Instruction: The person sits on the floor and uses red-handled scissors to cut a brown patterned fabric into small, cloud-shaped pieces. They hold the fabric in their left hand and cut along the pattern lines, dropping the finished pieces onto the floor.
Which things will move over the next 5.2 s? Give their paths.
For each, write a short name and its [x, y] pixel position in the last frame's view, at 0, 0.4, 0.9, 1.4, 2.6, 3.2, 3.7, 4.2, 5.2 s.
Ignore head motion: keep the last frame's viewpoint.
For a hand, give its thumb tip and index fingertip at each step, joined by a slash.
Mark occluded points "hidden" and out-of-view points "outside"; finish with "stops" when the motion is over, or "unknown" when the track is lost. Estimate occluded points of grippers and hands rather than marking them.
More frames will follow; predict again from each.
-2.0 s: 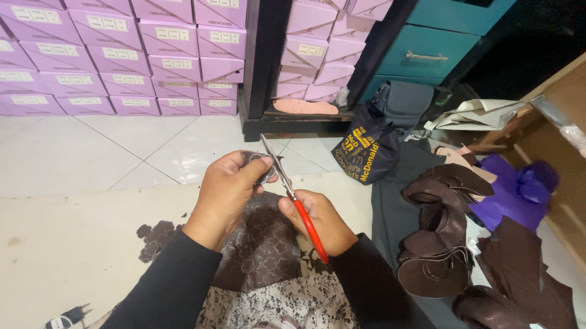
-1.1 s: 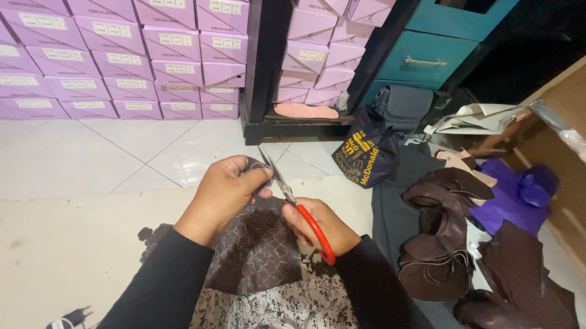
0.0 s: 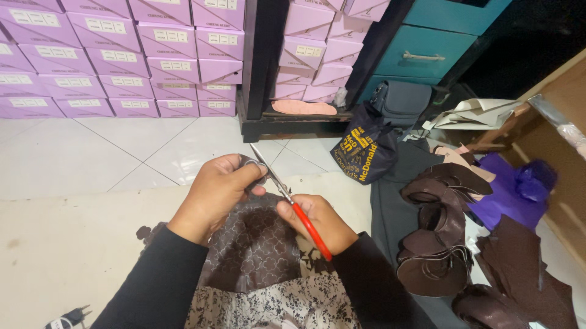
red-handled scissors: [289, 200] [303, 188] [329, 173] [293, 195] [292, 198] stops
small brown patterned fabric piece: [255, 173] [267, 185] [293, 176] [264, 153] [269, 153] [263, 154] [263, 154] [262, 154] [263, 160]
left hand: [262, 168]/[264, 175] [274, 196]/[272, 168] [290, 192]/[287, 194] [260, 164]/[261, 166] [271, 165]/[276, 169] [267, 163]/[266, 175] [266, 164]/[267, 173] [263, 163]/[266, 171] [266, 168]/[268, 168]
right hand: [280, 205]/[287, 224] [292, 194]/[289, 203] [305, 178]/[308, 180] [283, 196]/[280, 216] [282, 199]/[286, 217] [278, 201]/[280, 218] [278, 201]/[280, 219] [279, 200]/[283, 220] [282, 202]/[288, 224]

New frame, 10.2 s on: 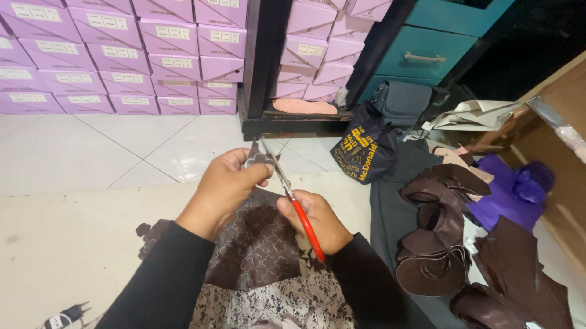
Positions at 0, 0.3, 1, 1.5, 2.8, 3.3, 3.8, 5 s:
small brown patterned fabric piece: [259, 160] [269, 151] [265, 152] [260, 153] [263, 152] [262, 156] [265, 157] [273, 164]

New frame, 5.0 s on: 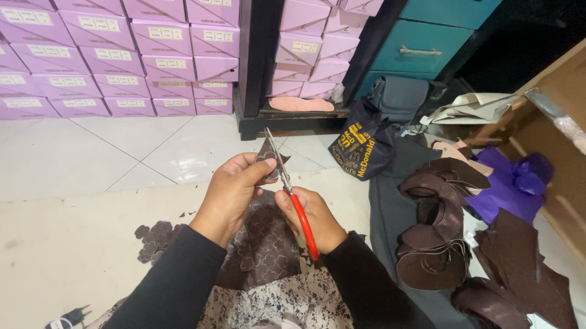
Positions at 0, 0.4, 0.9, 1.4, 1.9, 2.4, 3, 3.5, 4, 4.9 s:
small brown patterned fabric piece: [268, 163] [264, 163] [258, 165] [259, 168] [259, 169] [258, 169] [265, 164] [260, 163] [266, 155] [259, 156]
left hand: [269, 161]/[270, 162] [266, 161]/[267, 163] [258, 158]/[262, 166] [263, 164]/[263, 173] [261, 165]/[264, 171] [260, 163]/[263, 170] [268, 163]/[272, 170] [265, 163]/[269, 169] stops

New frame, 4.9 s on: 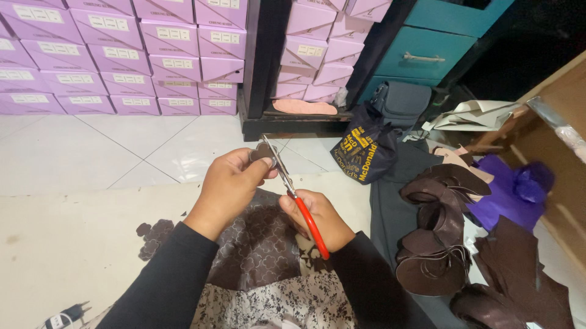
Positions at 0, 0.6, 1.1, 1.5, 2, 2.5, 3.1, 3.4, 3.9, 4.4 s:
small brown patterned fabric piece: [264, 156] [265, 161] [264, 160] [267, 164] [272, 168] [275, 169] [273, 167] [268, 167] [263, 166] [257, 172]
left hand: [267, 161]/[274, 165] [268, 165]/[275, 169] [267, 165]/[274, 170] [269, 166]/[269, 166] [272, 167]/[272, 168] [275, 168]/[275, 170] [273, 165]/[274, 166] [268, 165]/[268, 167] [263, 162]/[268, 163] [263, 172]/[264, 181]

